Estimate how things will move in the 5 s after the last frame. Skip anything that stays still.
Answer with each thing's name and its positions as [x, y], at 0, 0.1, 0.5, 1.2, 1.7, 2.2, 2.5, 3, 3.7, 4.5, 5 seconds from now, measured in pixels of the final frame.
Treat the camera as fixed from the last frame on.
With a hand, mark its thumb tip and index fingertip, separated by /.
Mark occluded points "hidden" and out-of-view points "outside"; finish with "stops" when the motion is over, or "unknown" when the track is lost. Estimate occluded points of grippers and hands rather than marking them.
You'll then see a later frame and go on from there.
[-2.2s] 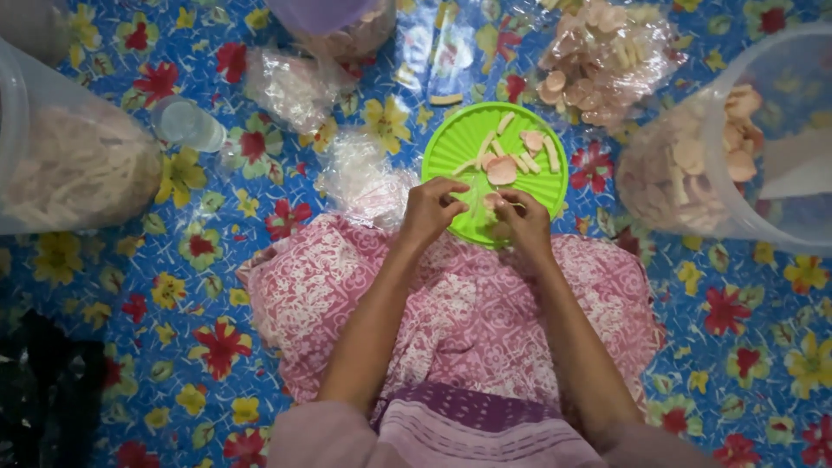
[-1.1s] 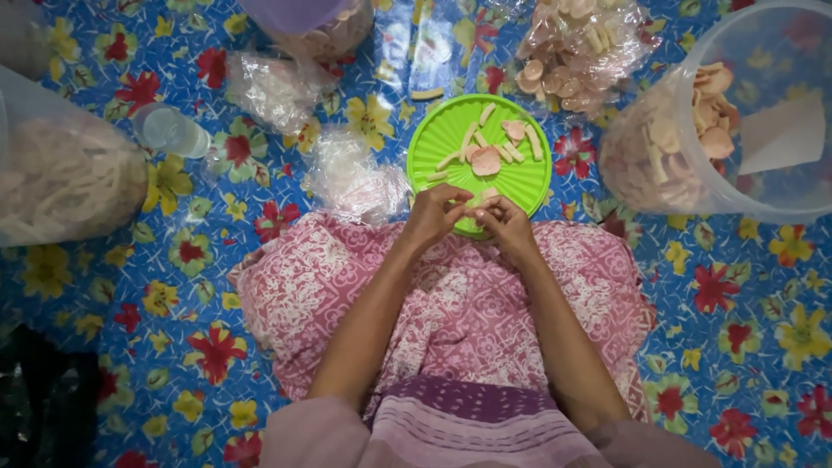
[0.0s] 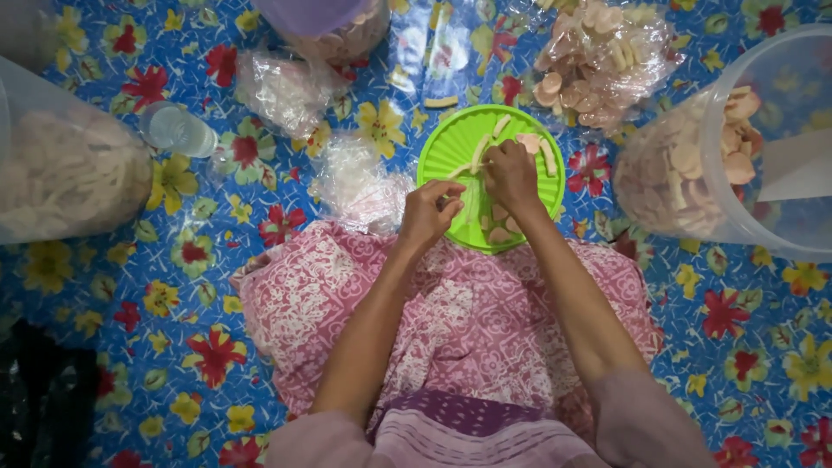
small clear plastic bag: [468, 208] [468, 206] [474, 214] [480, 220] [480, 221] [469, 214] [472, 216] [477, 216] [480, 219] [473, 210] [473, 203]
round pink cracker: hidden hidden [494, 208] [482, 216] [474, 216] hidden hidden hidden hidden hidden hidden
small pink cracker: hidden hidden hidden hidden hidden [500, 211] [498, 213] [490, 213] [481, 214] hidden hidden
left hand: [459, 205]/[464, 188] [461, 205]/[464, 187] [468, 212]/[471, 194] [472, 224]/[477, 204] [478, 227]/[482, 203] [466, 205]/[469, 188] [469, 208]/[472, 191] [472, 212]/[475, 194] [481, 218]/[485, 196] [473, 210]/[472, 174] [472, 205]/[469, 171]
right hand: [487, 168]/[489, 162] [488, 171]/[490, 163] [502, 211]/[504, 201] [491, 218]/[493, 208] [481, 225]/[496, 203] [511, 217]/[512, 201] [500, 220]/[505, 204] [497, 222]/[500, 215] [493, 220]/[499, 214] [521, 183]/[521, 167] [524, 198]/[524, 189]

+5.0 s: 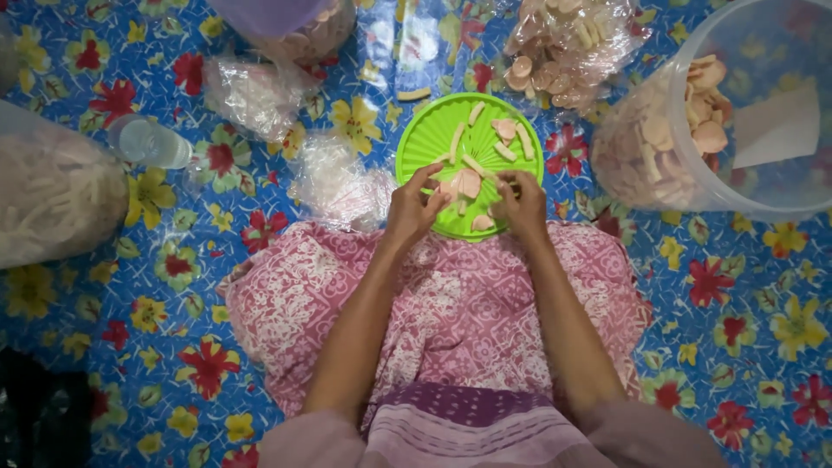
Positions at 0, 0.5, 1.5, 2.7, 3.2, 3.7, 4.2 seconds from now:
small clear plastic bag: [450, 195] [459, 202] [464, 217] [455, 216] [476, 174] hidden hidden
left hand: [448, 198]/[443, 165] [454, 205]/[450, 177] [461, 217]/[457, 203] [448, 198]/[446, 206] [413, 175]/[414, 169] [413, 183]/[412, 168] [326, 178]/[312, 156]
right hand: [500, 187]/[500, 178] [476, 213]/[477, 203] [468, 217]/[468, 212] [461, 220]/[466, 225] [482, 184]/[489, 179] [549, 129]/[551, 127] [492, 206]/[491, 196]

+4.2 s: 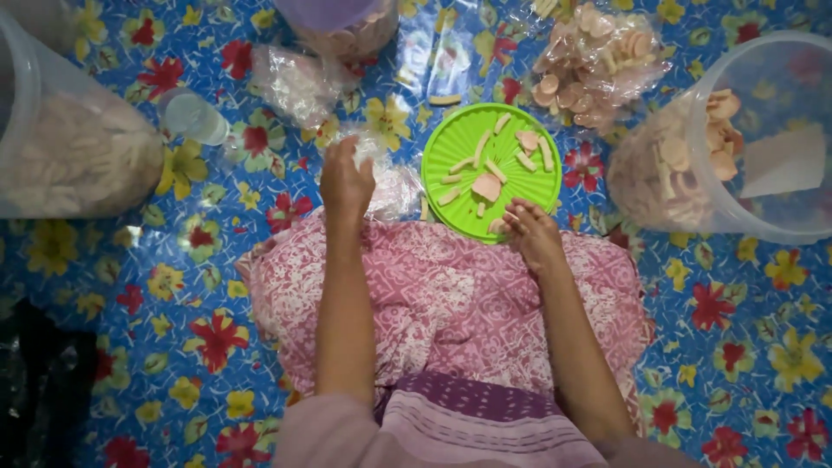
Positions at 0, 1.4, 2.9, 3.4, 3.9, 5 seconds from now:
small clear plastic bag: hidden [382, 161] [441, 199] [480, 226] [477, 220] [476, 212]
left hand: [366, 163]/[356, 140] [386, 161]/[378, 155] [427, 179]/[420, 165] [480, 220]/[472, 201] [460, 203]/[455, 193] [461, 193]/[459, 199]
right hand: [519, 209]/[517, 200] [510, 212]/[510, 200] [514, 210]/[513, 212] [489, 225]/[500, 205] [501, 215]/[502, 210] [492, 220]/[493, 221]

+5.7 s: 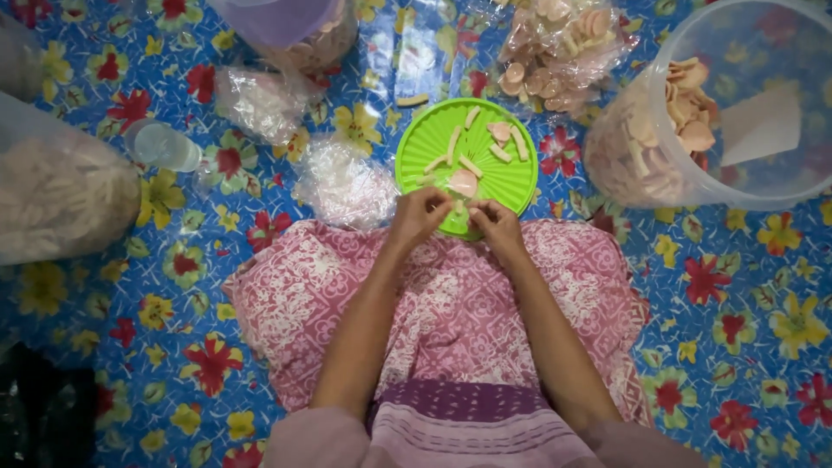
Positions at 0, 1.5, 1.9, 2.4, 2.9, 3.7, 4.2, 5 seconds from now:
small clear plastic bag: [459, 209] [458, 212] [463, 210] [446, 202] [449, 206] [444, 228] [448, 239] [439, 221]
large round pink cracker: [463, 182] [463, 182] [463, 182] [466, 190] [474, 198] [446, 226] [447, 239] [407, 239]
left hand: [451, 208]/[449, 202] [463, 223]/[461, 188] [447, 207]/[445, 187] [439, 205]/[436, 182] [446, 210]/[443, 187] [445, 234]/[443, 207] [449, 232]/[441, 211] [444, 214]/[433, 196]
right hand: [470, 213]/[469, 209] [473, 227]/[471, 214] [477, 205]/[477, 189] [473, 196]/[476, 186] [478, 206]/[484, 197] [455, 227]/[454, 216] [458, 233]/[460, 222] [447, 236]/[444, 212]

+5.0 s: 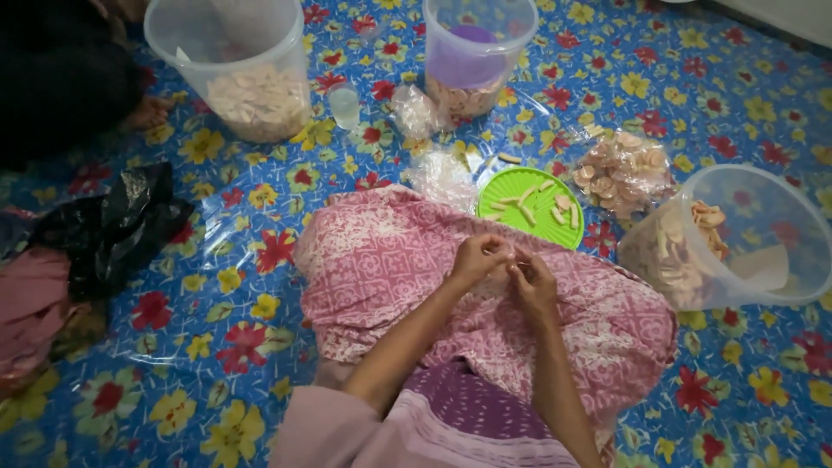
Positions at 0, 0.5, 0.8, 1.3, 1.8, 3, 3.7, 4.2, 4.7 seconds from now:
small clear plastic bag: [507, 260] [459, 255] [442, 251] [453, 261] [464, 241] [523, 258] [517, 249] [507, 255] [502, 257]
large round pink cracker: [477, 264] [458, 253] [441, 250] [456, 256] [465, 238] [525, 253] [519, 244] [507, 251] [499, 254]
left hand: [511, 259]/[507, 244] [465, 240]/[460, 235] [448, 238]/[442, 235] [450, 256]/[450, 255] [454, 219]/[452, 216] [498, 254]/[508, 245] [512, 234]/[501, 226] [511, 234]/[507, 231] [506, 240]/[506, 239]
right hand: [511, 271]/[516, 251] [469, 284]/[485, 289] [469, 312]/[477, 313] [477, 351]/[468, 339] [476, 295]/[475, 279] [540, 249]/[542, 250] [540, 243]/[538, 244] [523, 246]/[524, 247] [510, 250]/[512, 250]

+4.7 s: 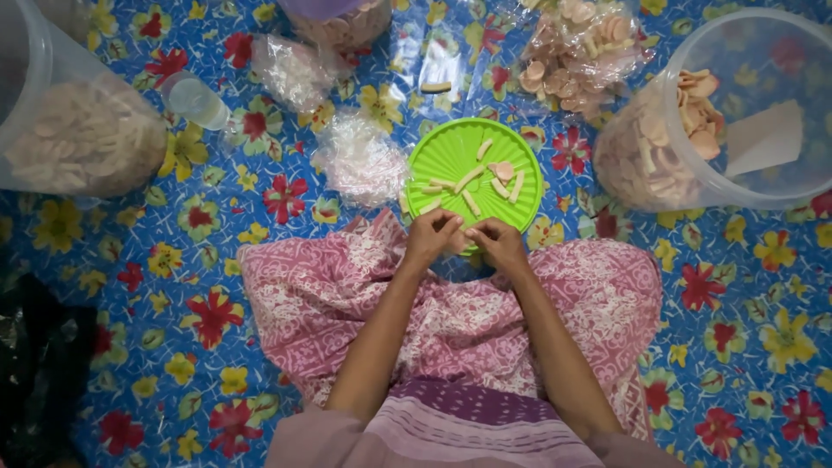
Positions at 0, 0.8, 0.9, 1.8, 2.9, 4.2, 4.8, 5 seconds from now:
small clear plastic bag: [460, 239] hidden hidden [558, 113] stops
large round pink cracker: [456, 239] hidden hidden [558, 114] stops
left hand: [460, 222]/[459, 218] [441, 221]/[443, 203] [438, 219]/[441, 201] [359, 152]/[343, 143] [451, 208]/[442, 197] [427, 189]/[423, 182] [452, 214]/[443, 201] [444, 210]/[442, 203]
right hand: [467, 235]/[470, 232] [558, 139]/[591, 116] [549, 159]/[570, 140] [504, 220]/[503, 211] [494, 217]/[495, 207] [485, 227]/[488, 221] [486, 227]/[481, 223] [493, 221]/[487, 217]

